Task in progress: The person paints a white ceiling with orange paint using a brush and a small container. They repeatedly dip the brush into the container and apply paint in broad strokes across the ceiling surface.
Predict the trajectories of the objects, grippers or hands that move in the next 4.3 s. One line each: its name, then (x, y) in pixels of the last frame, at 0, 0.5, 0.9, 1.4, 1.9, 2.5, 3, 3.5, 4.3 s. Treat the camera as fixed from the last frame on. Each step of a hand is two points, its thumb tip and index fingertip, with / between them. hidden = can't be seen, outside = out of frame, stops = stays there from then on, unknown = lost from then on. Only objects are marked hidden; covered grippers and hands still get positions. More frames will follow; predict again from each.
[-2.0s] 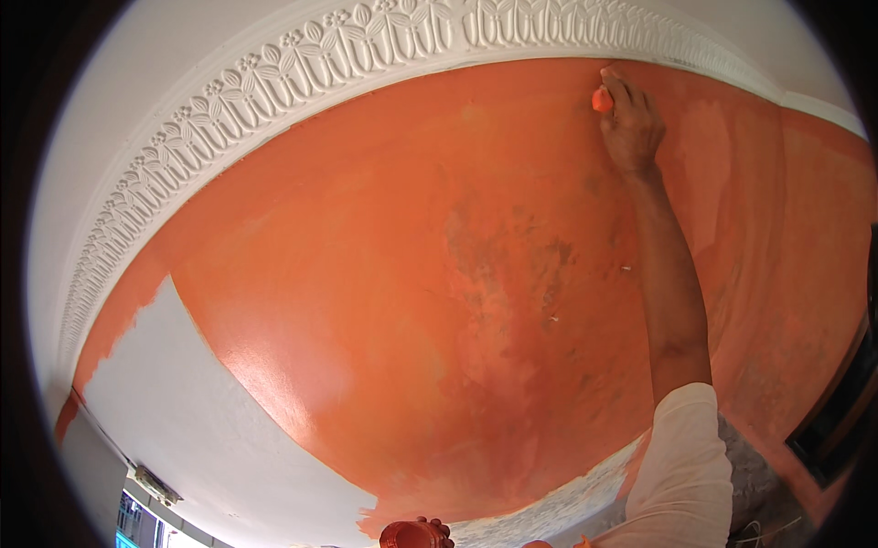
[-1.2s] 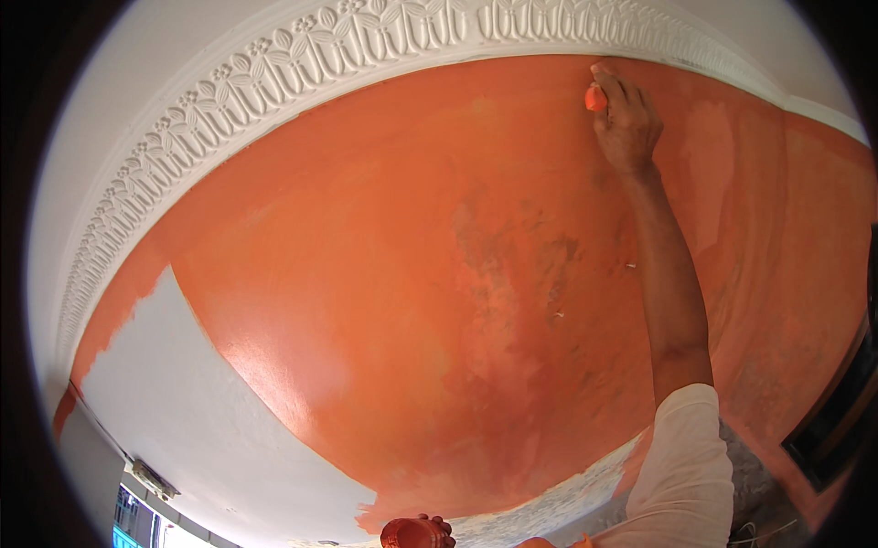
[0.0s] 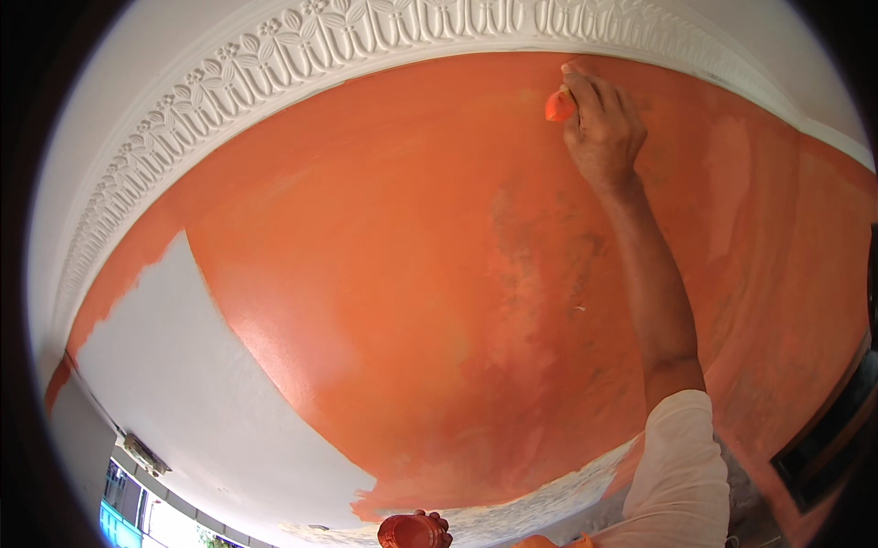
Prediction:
paintbrush with orange-tipped handle: (568, 93) (517, 98) (443, 120) (522, 214) (683, 127) (655, 113) (497, 185) (698, 120) (705, 133)
left hand: (415, 521)/(424, 519) (407, 526)/(421, 523) (410, 530)/(420, 527) (429, 535)/(424, 533) (431, 528)/(425, 530) (428, 528)/(428, 526) (414, 534)/(421, 530) (400, 534)/(413, 527) (388, 535)/(409, 523)
right hand: (579, 91)/(568, 78) (530, 91)/(519, 85) (460, 109)/(439, 95) (511, 180)/(512, 165) (673, 124)/(677, 111) (644, 114)/(651, 97) (459, 192)/(463, 165) (680, 103)/(685, 102) (691, 124)/(697, 118)

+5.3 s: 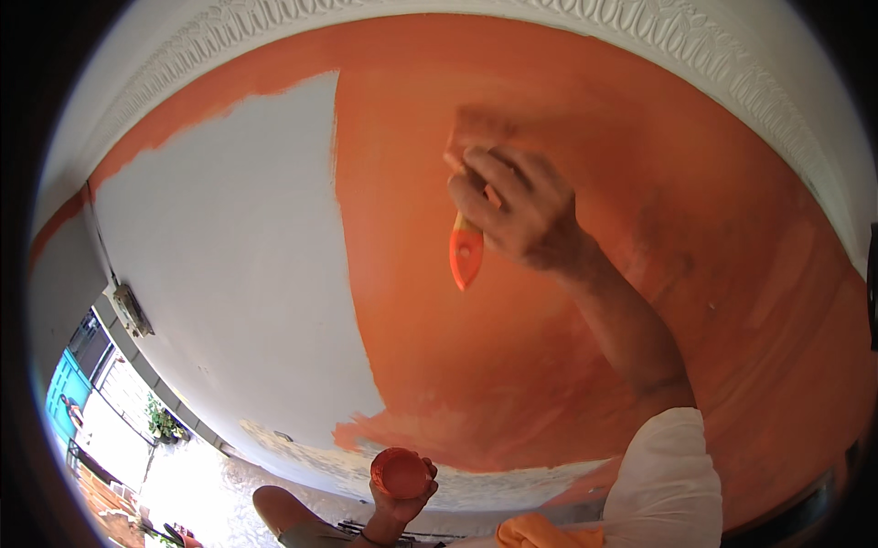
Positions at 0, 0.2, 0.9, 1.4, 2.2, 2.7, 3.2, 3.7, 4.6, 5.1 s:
paintbrush with orange-tipped handle: (469, 199) (550, 132) (663, 186) (493, 393) (452, 430) (434, 364) (384, 369) (422, 430) (384, 527) (384, 529)
small orange paint container: (401, 474) (399, 481) (402, 479) (377, 475) (355, 449) (341, 428) (345, 432) (341, 436) (278, 451) (266, 452)
left hand: (378, 459)/(409, 454) (381, 467)/(408, 461) (380, 463)/(409, 459) (351, 465)/(378, 451) (324, 448)/(344, 430) (304, 426)/(325, 411) (311, 429)/(332, 414) (309, 438)/(325, 420) (254, 452)/(272, 430) (248, 448)/(262, 425)
right hand: (483, 177)/(472, 172) (542, 124)/(534, 121) (644, 164)/(652, 158) (482, 401)/(488, 393) (460, 420)/(457, 418) (447, 353)/(445, 346) (403, 363)/(400, 347) (409, 436)/(407, 435) (382, 536)/(373, 519) (384, 540)/(372, 515)

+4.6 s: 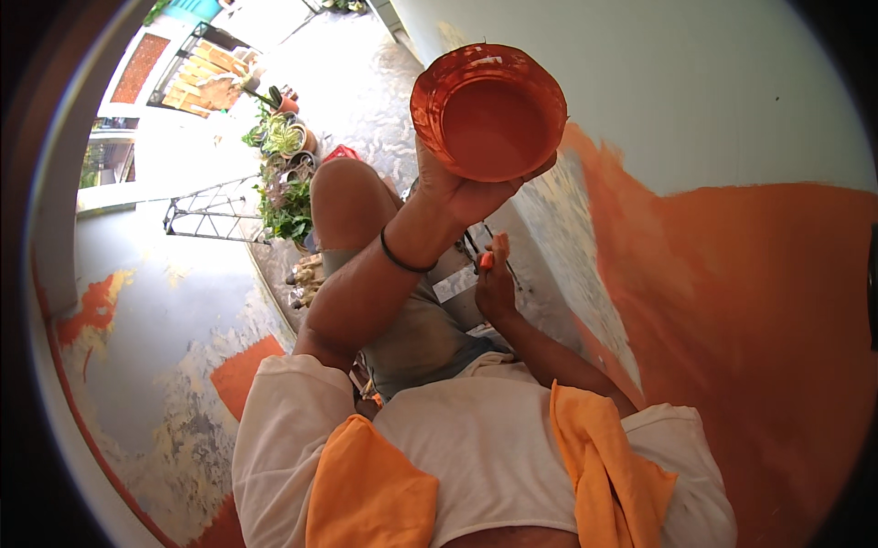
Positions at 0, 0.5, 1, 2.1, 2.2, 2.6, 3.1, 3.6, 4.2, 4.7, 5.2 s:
paintbrush with orange-tipped handle: (494, 253) (491, 255) (496, 261) (513, 272) (513, 274) (507, 267) (506, 257) (501, 255) (547, 237) (738, 272) (687, 323)
small orange paint container: (488, 114) (468, 104) (472, 76) (467, 79) (469, 86) (450, 111) (472, 125) (491, 166) (492, 143) (542, 142) (571, 181)
left hand: (446, 89)/(509, 80) (442, 78)/(500, 62) (445, 56)/(512, 46) (436, 29)/(476, 38) (439, 32)/(482, 43) (444, 63)/(482, 77) (476, 77)/(511, 96) (488, 110)/(532, 148) (474, 106)/(520, 120) (515, 84)/(564, 101) (550, 102)/(601, 134)
right hand: (481, 259)/(494, 237) (478, 262)/(498, 232) (480, 268)/(501, 248) (498, 277)/(515, 254) (496, 281)/(518, 257) (492, 270)/(509, 257) (512, 233)/(526, 225) (513, 224)/(523, 219) (537, 243)/(551, 231) (748, 338)/(755, 319) (689, 379)/(728, 367)

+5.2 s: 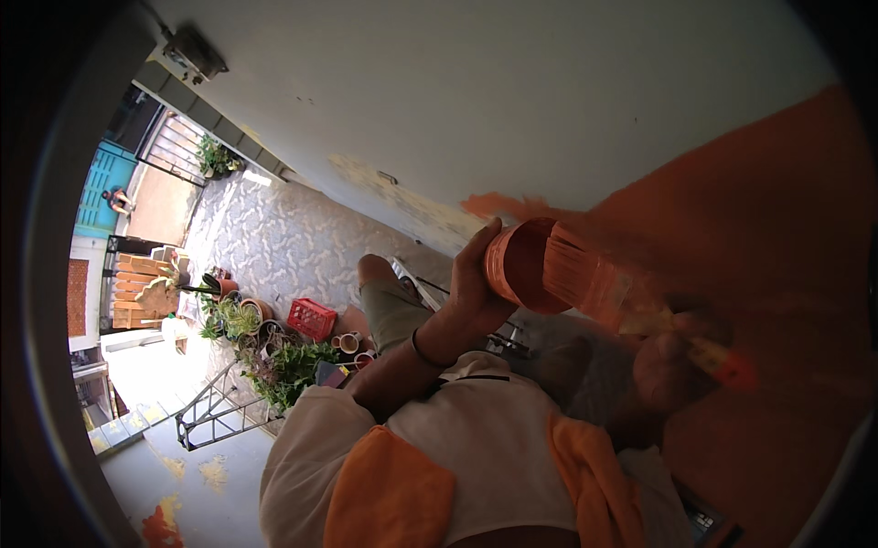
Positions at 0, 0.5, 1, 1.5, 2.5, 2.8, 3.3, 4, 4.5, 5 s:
paintbrush with orange-tipped handle: (642, 310) (618, 326) (603, 319) (593, 322) (627, 316) (630, 318) (632, 321) (642, 325) (635, 299) (612, 250)
small orange paint container: (532, 264) (542, 279) (539, 284) (535, 287) (530, 287) (530, 285) (532, 284) (535, 282) (531, 269) (514, 245)
left hand: (490, 220)/(532, 222) (489, 222)/(535, 229) (484, 225)/(526, 229) (479, 229)/(520, 233) stops
right hand: (661, 333)/(676, 314) (619, 347)/(639, 323) (590, 328)/(603, 313) (575, 328)/(586, 312) (641, 329)/(653, 312) (645, 337)/(655, 313) (648, 345)/(658, 322) (664, 349)/(678, 322) (685, 323)/(667, 296) (646, 256)/(646, 240)

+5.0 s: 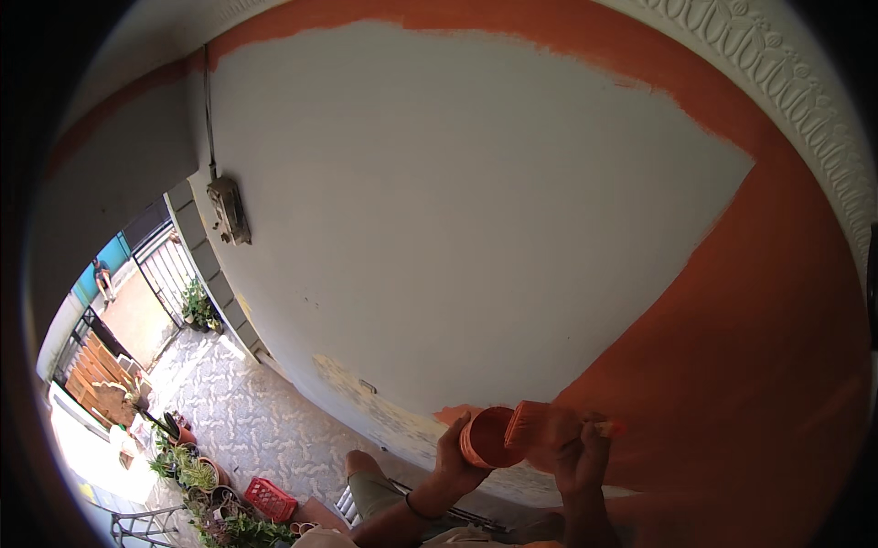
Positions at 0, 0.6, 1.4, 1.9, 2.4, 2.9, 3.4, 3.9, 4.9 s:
paintbrush with orange-tipped handle: (565, 427) (627, 77) (619, 57) (631, 55) (651, 65) (679, 84) (718, 110) (746, 134) (800, 242)
small orange paint container: (491, 438) (463, 451) (453, 442) (452, 439) (457, 443) (460, 447) (464, 450) (467, 453) (470, 457)
left hand: (464, 413)/(495, 410) (429, 426)/(458, 425) (417, 417)/(447, 414) (418, 415)/(449, 414) (425, 420)/(453, 418) (423, 420)/(456, 420) (430, 422)/(460, 422) (434, 425)/(462, 424) (442, 429)/(467, 429)
right hand: (591, 424)/(590, 414) (638, 63)/(654, 77) (616, 42)/(629, 53) (629, 36)/(635, 51) (646, 47)/(654, 58) (682, 66)/(684, 77) (718, 96)/(721, 105) (749, 124)/(751, 130) (792, 219)/(806, 215)

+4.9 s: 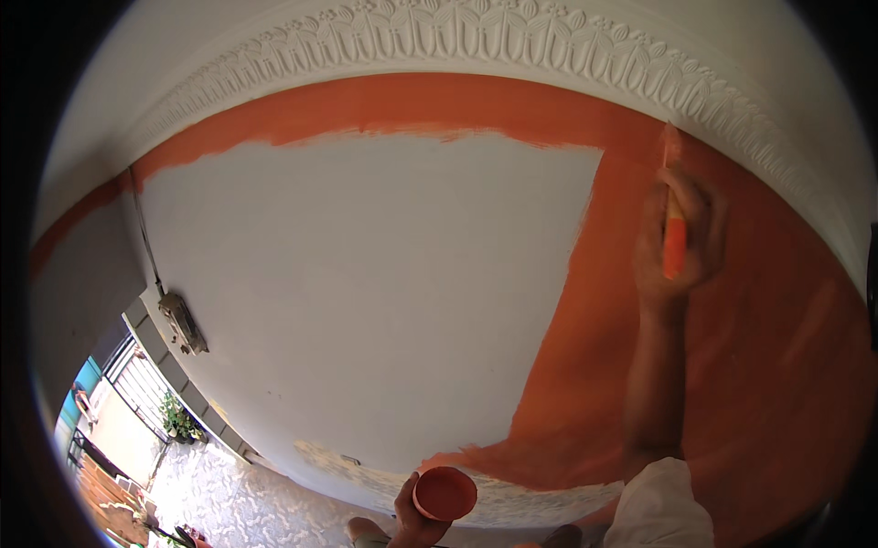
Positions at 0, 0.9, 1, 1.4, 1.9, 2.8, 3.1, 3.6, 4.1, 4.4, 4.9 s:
paintbrush with orange-tipped handle: (672, 196) (585, 137) (581, 136) (558, 131) (522, 125) (434, 113) (396, 114) (322, 115) (277, 121) (252, 126) (220, 145)
small orange paint container: (444, 493) (423, 492) (423, 493) (417, 493) (412, 494) (398, 497) (395, 499) (383, 506) (372, 508) (367, 508) (363, 510)
left hand: (410, 474)/(433, 469) (445, 493)/(426, 470) (448, 498)/(427, 472) (436, 493)/(420, 472) (394, 484)/(407, 473) (366, 483)/(392, 476) (361, 485)/(387, 478) (348, 490)/(374, 481) (337, 497)/(359, 486) (333, 499)/(353, 487) (328, 503)/(347, 490)
right hand: (657, 178)/(669, 167) (590, 136)/(576, 137) (586, 131)/(573, 139) (561, 123)/(551, 134) (534, 119)/(523, 133) (431, 110)/(433, 123) (401, 110)/(394, 121) (321, 114)/(323, 129) (285, 118)/(279, 128) (257, 127)/(255, 135) (220, 144)/(217, 149)

